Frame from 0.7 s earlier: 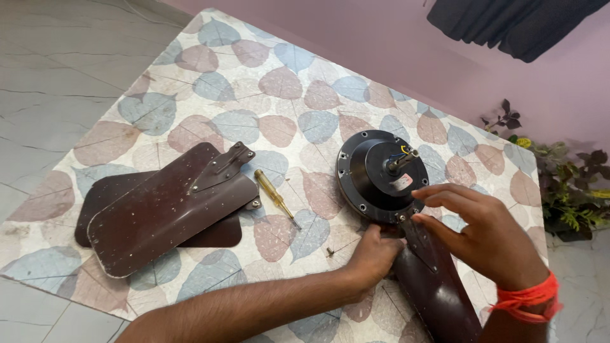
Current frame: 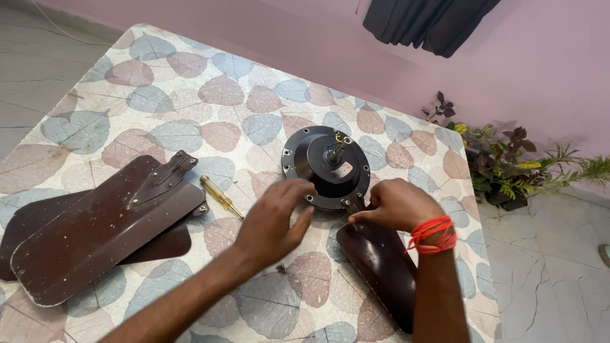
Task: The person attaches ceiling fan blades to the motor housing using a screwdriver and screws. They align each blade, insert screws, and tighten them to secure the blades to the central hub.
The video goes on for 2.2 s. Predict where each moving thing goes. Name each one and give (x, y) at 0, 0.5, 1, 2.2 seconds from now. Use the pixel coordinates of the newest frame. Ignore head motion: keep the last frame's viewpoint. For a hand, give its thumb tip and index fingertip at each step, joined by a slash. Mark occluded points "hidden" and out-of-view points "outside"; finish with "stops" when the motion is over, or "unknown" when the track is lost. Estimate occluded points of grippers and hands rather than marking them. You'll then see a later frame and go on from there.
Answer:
dark brown fan blade: (381, 262) (390, 255) (419, 195) (411, 208)
left hand: (312, 212)/(311, 194) (303, 187)/(297, 158) (302, 184)/(294, 154) (288, 179)/(285, 159)
right hand: (355, 224)/(385, 217) (356, 222)/(377, 214) (379, 193)/(386, 185) (334, 221)/(343, 213)

